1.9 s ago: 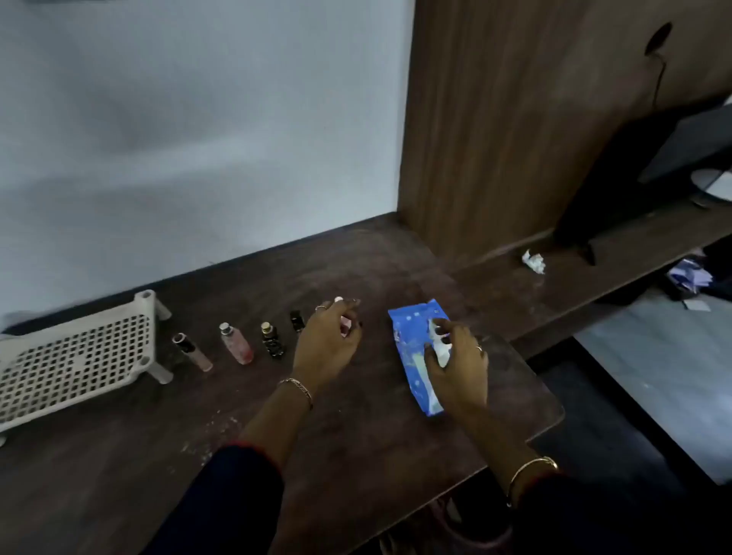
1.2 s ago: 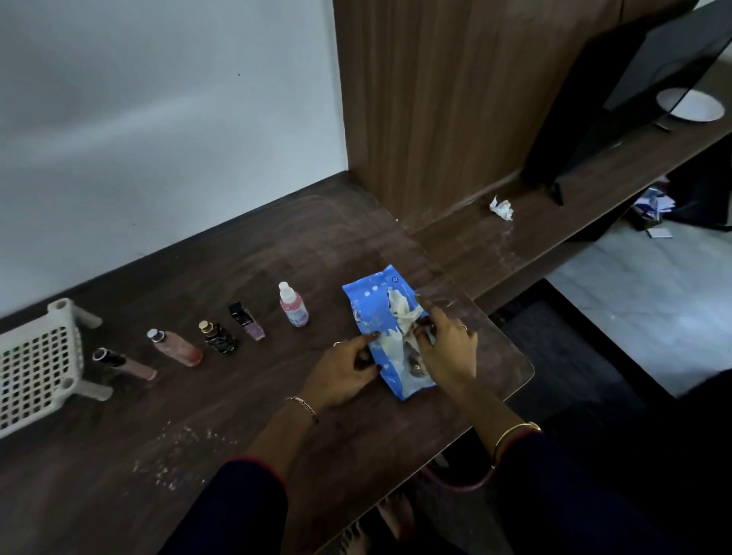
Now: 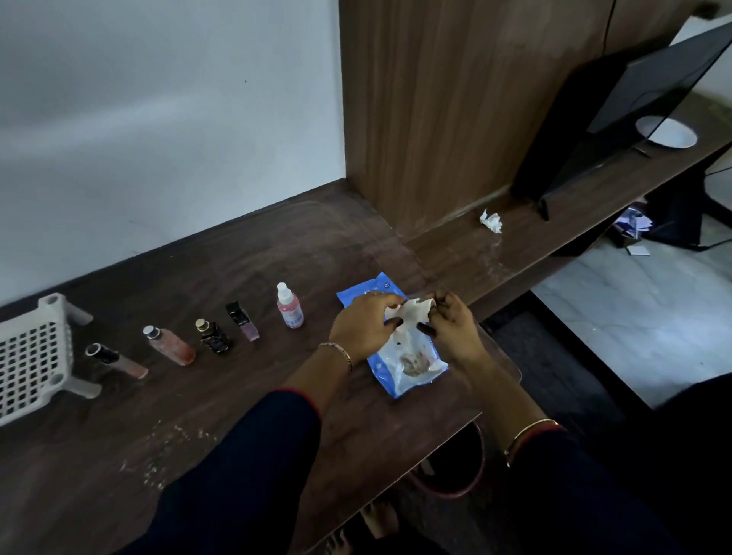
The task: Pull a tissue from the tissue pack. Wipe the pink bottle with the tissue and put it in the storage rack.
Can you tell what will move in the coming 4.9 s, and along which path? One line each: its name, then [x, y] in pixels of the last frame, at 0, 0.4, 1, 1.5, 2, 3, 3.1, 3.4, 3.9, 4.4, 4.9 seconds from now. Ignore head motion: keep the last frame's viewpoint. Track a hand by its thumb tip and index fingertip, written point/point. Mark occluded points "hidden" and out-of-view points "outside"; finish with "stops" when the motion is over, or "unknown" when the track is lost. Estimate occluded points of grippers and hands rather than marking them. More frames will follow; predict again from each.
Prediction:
white tissue: [412, 312] [428, 310] [428, 300] [366, 286] [341, 296] [241, 362] [216, 371] [246, 387] [244, 393] [246, 406] [258, 422]
pink spray bottle with white cap: [289, 308] [289, 308] [289, 308] [289, 308] [288, 310] [223, 358] [220, 364] [216, 381] [240, 393] [256, 415] [245, 427]
left hand: [401, 318]/[403, 300] [396, 312]/[398, 310] [397, 291]/[398, 298] [276, 277]/[279, 262] [280, 285]/[285, 285] [181, 361]/[181, 353] [181, 365]/[181, 355] [167, 378]/[166, 369] [206, 379]/[209, 366] [237, 389]/[228, 379] [223, 395]/[220, 402]
right hand: [427, 311]/[423, 305] [445, 304]/[444, 298] [445, 296]/[445, 291] [380, 284]/[377, 276] [357, 292]/[349, 283] [245, 369]/[244, 354] [216, 376]/[213, 352] [254, 398]/[250, 380] [254, 402]/[255, 400] [250, 404]/[268, 416] [261, 427]/[271, 428]

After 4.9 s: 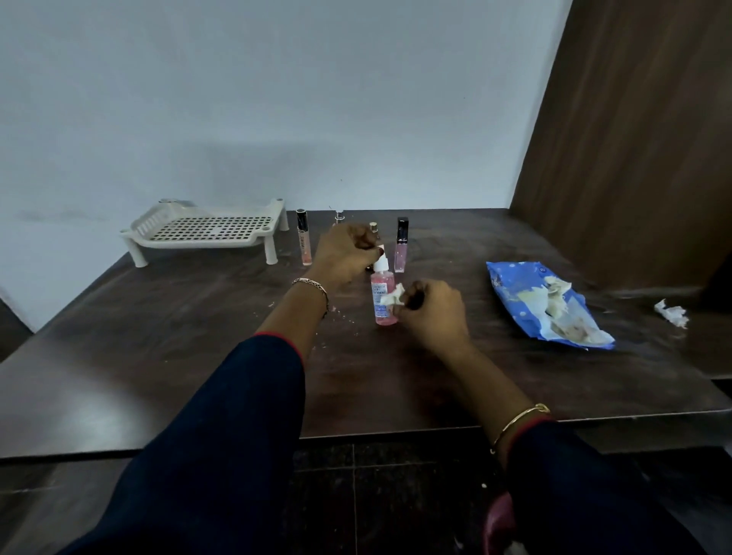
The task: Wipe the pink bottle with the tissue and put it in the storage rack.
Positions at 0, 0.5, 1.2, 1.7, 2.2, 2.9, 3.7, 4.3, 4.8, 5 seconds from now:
white tissue: [393, 298] [372, 290] [366, 310] [362, 286] [372, 337] [365, 282] [364, 276] [372, 336] [360, 309] [365, 319]
pink spray bottle with white cap: [383, 293] [378, 301] [372, 291] [366, 299] [359, 298] [364, 304] [362, 304] [350, 302] [358, 298] [358, 297]
left hand: [380, 254]/[380, 249] [378, 258]/[369, 252] [373, 259]/[369, 249] [363, 261]/[362, 249] [363, 258]/[352, 250] [362, 262]/[360, 252] [361, 263]/[363, 251] [353, 263]/[346, 253] [359, 263]/[358, 252] [358, 263]/[358, 250]
right hand: [393, 308]/[404, 308] [394, 294]/[388, 285] [382, 311]/[379, 305] [381, 282]/[373, 278] [389, 323]/[377, 323] [376, 305]/[365, 290] [384, 287]/[371, 278] [372, 329]/[375, 327] [367, 332]/[355, 316] [378, 330]/[364, 324]

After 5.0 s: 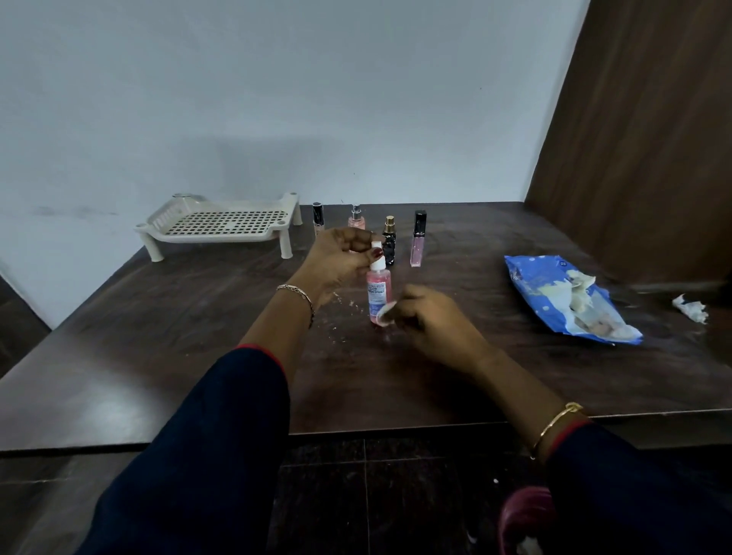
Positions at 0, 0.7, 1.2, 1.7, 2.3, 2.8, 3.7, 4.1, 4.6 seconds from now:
white tissue: [385, 312] [367, 310] [361, 274] [357, 314] [356, 327] [350, 294] [365, 304] [402, 272] [387, 302]
pink spray bottle with white cap: [379, 291] [369, 288] [366, 294] [356, 289] [351, 291] [357, 288] [373, 290] [370, 296] [368, 298]
left hand: [379, 257]/[378, 243] [364, 256]/[370, 241] [366, 249]/[364, 242] [356, 253]/[360, 242] [349, 254]/[355, 236] [360, 255]/[359, 243] [393, 265]/[382, 256] [375, 270]/[381, 252] [377, 274]/[370, 257]
right hand: [399, 324]/[384, 318] [379, 322]/[367, 316] [377, 283]/[358, 276] [373, 322]/[356, 319] [370, 331]/[354, 328] [369, 312]/[359, 305] [384, 314]/[376, 304] [411, 275]/[403, 267] [395, 301]/[386, 296]

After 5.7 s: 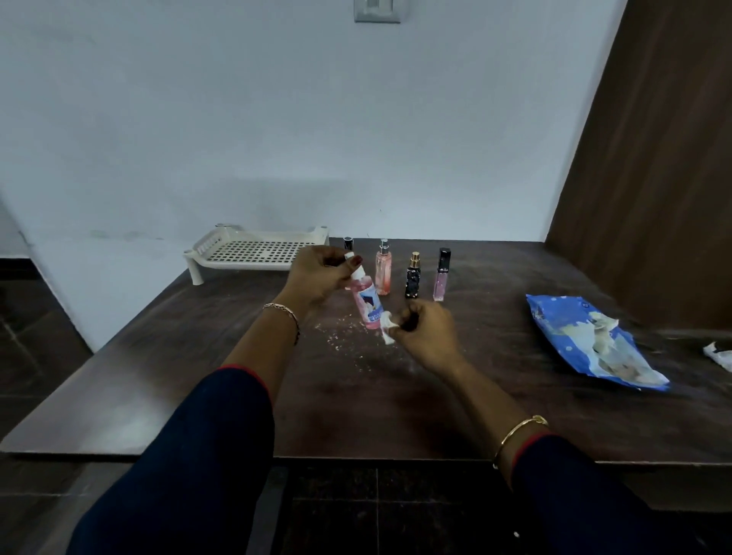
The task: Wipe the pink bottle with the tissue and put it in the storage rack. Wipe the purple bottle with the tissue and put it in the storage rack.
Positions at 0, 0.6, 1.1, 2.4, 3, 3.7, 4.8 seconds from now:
white tissue: [388, 326] [376, 272] [368, 276] [477, 288] [498, 299] [498, 316] [454, 293]
pink spray bottle with white cap: [366, 298] [285, 226] [298, 240] stops
purple bottle with black cap: [441, 275] [441, 275] [441, 275] [443, 275] [449, 310] [454, 319] [449, 321]
left hand: [358, 263]/[354, 263] [285, 197]/[281, 196] [304, 214]/[293, 208] [453, 250]/[438, 254] [465, 278]/[442, 282] [434, 276]/[459, 275] [446, 286]/[453, 279]
right hand: [386, 327]/[400, 327] [374, 274]/[380, 269] [367, 277]/[369, 271] [475, 288]/[484, 289] [501, 298]/[502, 300] [502, 316]/[505, 323] [463, 303]/[460, 302]

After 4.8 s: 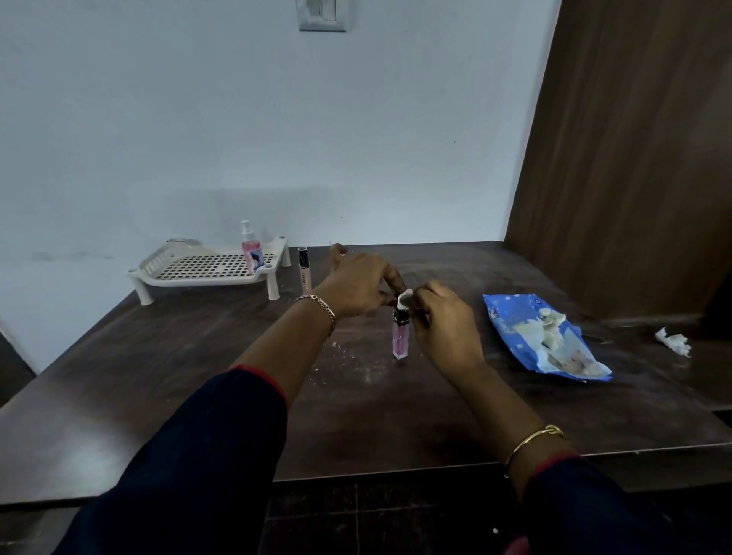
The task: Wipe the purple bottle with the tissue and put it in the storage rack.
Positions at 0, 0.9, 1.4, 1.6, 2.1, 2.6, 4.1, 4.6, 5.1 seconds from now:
white tissue: [405, 300] [402, 318] [403, 325] [404, 324] [407, 324] [402, 305] [399, 337] [403, 313] [405, 332]
right hand: [415, 310]/[411, 309] [412, 330]/[407, 325] [417, 338]/[405, 329] [418, 340]/[405, 328] [419, 340]/[406, 327] [414, 315]/[406, 305] [413, 344]/[399, 337] [412, 312]/[417, 321] [416, 330]/[415, 332]

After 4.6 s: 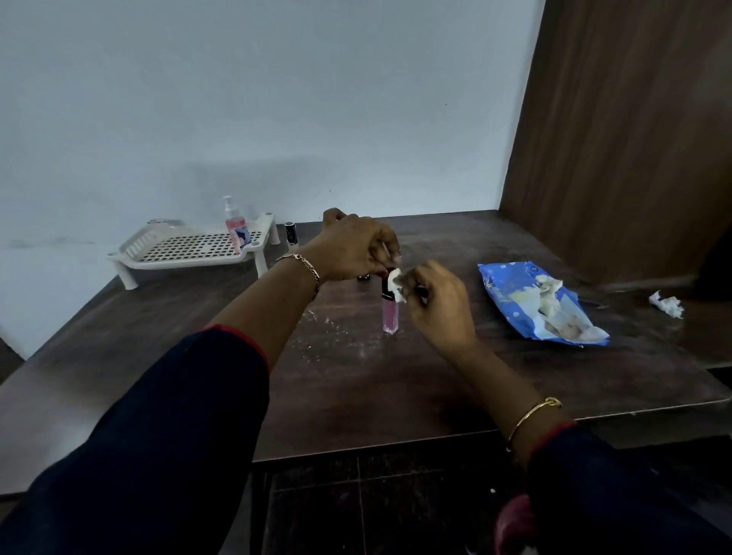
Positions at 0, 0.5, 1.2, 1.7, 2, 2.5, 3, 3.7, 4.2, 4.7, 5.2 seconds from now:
white tissue: [396, 285] [399, 304] [395, 317] [393, 274] [386, 309] [386, 317] [387, 320] [413, 295] [394, 290] [396, 275] [396, 280]
right hand: [405, 283]/[410, 292] [410, 302]/[409, 304] [403, 314]/[407, 312] [396, 274]/[404, 276] [400, 311]/[403, 310] [394, 316]/[402, 317] [385, 322]/[399, 324] [419, 300]/[423, 297] [399, 285]/[403, 298] [401, 272]/[404, 277] [402, 282]/[408, 293]

